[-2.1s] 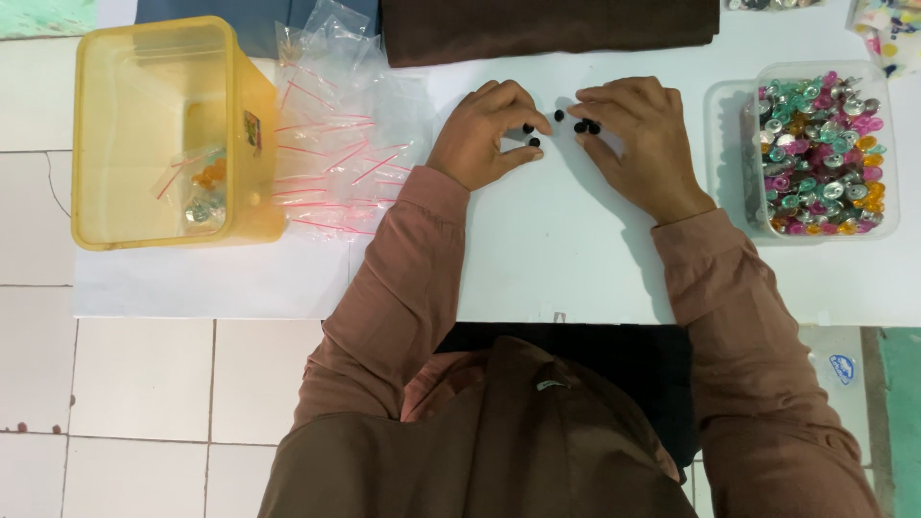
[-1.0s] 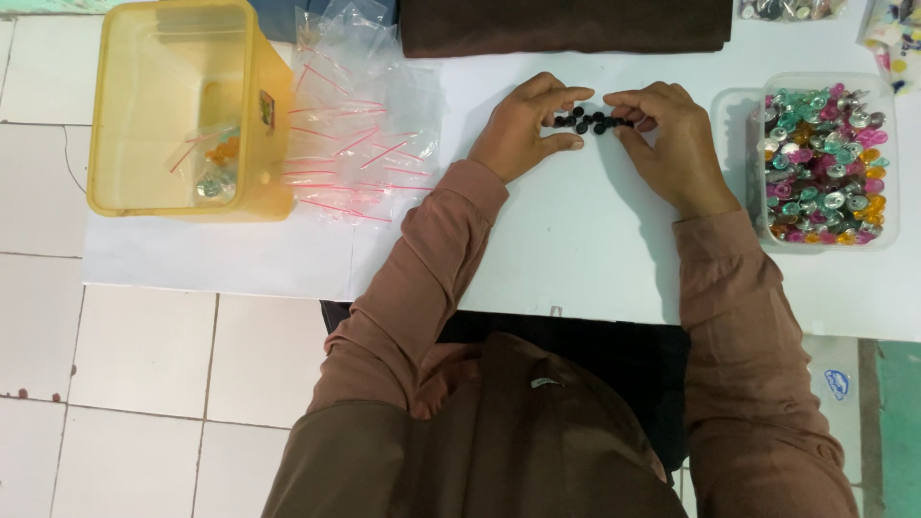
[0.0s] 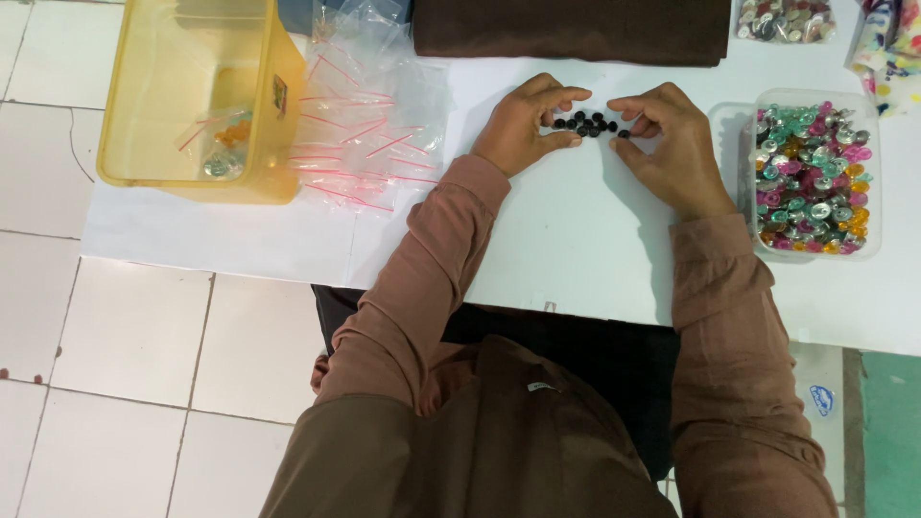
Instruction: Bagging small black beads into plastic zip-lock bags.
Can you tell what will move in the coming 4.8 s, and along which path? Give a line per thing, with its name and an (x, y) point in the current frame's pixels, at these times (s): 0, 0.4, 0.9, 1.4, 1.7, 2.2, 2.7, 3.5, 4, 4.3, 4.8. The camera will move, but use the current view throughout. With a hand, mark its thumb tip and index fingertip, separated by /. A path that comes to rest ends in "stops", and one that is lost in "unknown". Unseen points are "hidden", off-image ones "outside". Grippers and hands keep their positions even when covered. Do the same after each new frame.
small black beads: (590, 125) (588, 126) (586, 127) (587, 129) (586, 134) (579, 132) (567, 126) stops
small clear zip-lock bag: hidden hidden hidden hidden hidden hidden hidden hidden hidden (364, 68) (535, 35)
left hand: (580, 141)/(590, 98) (580, 143)/(588, 100) (579, 146)/(588, 100) (582, 145)/(592, 114) (584, 145)/(592, 127) (582, 145)/(585, 127) (554, 158)/(556, 120) (407, 130)/(360, 99) (403, 136)/(341, 82) (408, 133)/(325, 66) (462, 98)/(471, 105)
right hand: (616, 141)/(608, 104) (603, 141)/(598, 108) (601, 139)/(588, 109) (608, 137)/(597, 120) (615, 136)/(598, 125) (599, 138)/(591, 125) (587, 135)/(582, 126) (345, 89)/(332, 67) (339, 84)/(331, 69) (341, 71)/(340, 69) (556, 28)/(554, 29)

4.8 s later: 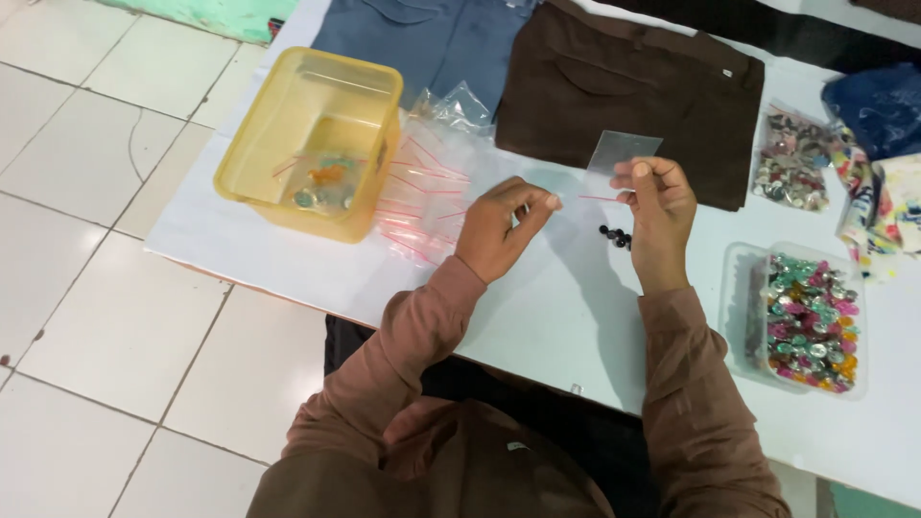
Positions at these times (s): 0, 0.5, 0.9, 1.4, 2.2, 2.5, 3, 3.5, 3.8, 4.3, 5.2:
small clear zip-lock bag: (620, 165) (595, 198) (624, 197) (622, 198) (597, 203) (597, 202) (594, 206) (597, 187) (609, 194) (610, 201) (602, 195)
left hand: (558, 203)/(559, 208) (602, 174)/(602, 174) (622, 196)/(621, 191) (615, 202)/(610, 195) (607, 227)/(620, 175) (612, 218)/(624, 177) (606, 218)/(619, 183) (620, 201)/(619, 166) (628, 211)/(629, 177) (629, 220)/(632, 182) (623, 218)/(624, 178)
right hand: (640, 166)/(636, 165) (611, 211)/(604, 214) (638, 196)/(648, 178) (636, 200)/(634, 188) (603, 216)/(604, 204) (616, 204)/(607, 195) (598, 219)/(601, 195) (647, 229)/(659, 203) (640, 255)/(636, 227) (652, 248)/(642, 236) (638, 190)/(629, 185)

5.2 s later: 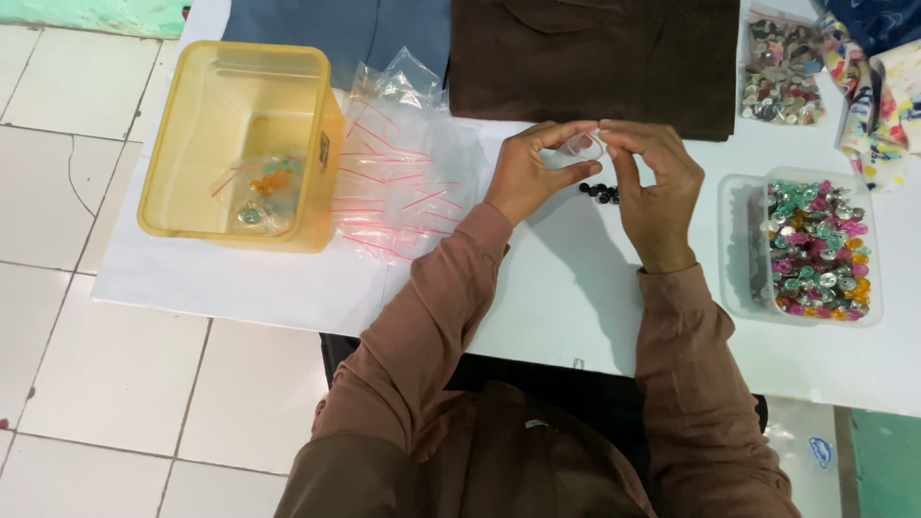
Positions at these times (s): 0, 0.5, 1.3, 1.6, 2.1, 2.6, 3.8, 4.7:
small black beads: (600, 193) (600, 193) (600, 200) (600, 200) (600, 200) (600, 200) (600, 200) (550, 175)
left hand: (601, 170)/(595, 124) (602, 166)/(595, 123) (597, 172)/(592, 129) (594, 167)/(591, 123) (587, 152)/(581, 112) (589, 155)/(585, 116) (593, 163)/(588, 119) (584, 137)/(589, 106)
right hand: (611, 139)/(600, 136) (617, 197)/(603, 187) (593, 135)/(595, 123) (622, 137)/(614, 129) (591, 201)/(579, 185) (605, 191)/(589, 185) (614, 213)/(606, 198) (619, 137)/(616, 112)

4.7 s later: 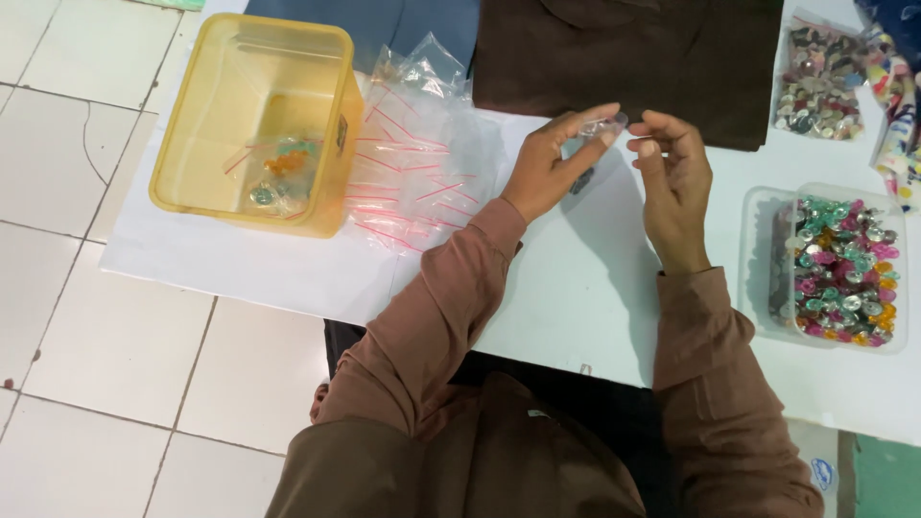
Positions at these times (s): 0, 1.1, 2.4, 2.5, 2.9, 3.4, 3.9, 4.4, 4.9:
small black beads: (581, 180) (610, 188) (603, 115) (601, 115) (594, 119) (616, 137) (627, 149) (632, 152) (614, 177)
small clear zip-lock bag: (591, 150) (603, 169) (580, 129) (580, 128) (590, 129) (614, 138) (627, 142) (629, 134) (606, 154)
left hand: (612, 141)/(621, 109) (615, 148)/(614, 143) (577, 102)/(588, 111) (577, 106)/(589, 109) (577, 116)/(572, 100) (588, 125)/(584, 109) (598, 135)/(600, 116) (608, 156)/(610, 134) (603, 142)/(601, 141)
right hand: (649, 144)/(648, 117) (624, 150)/(625, 153) (602, 165)/(595, 159) (604, 164)/(600, 158) (647, 140)/(639, 126) (639, 149)/(650, 129) (629, 151)/(655, 131) (615, 161)/(633, 136) (625, 149)/(618, 146)

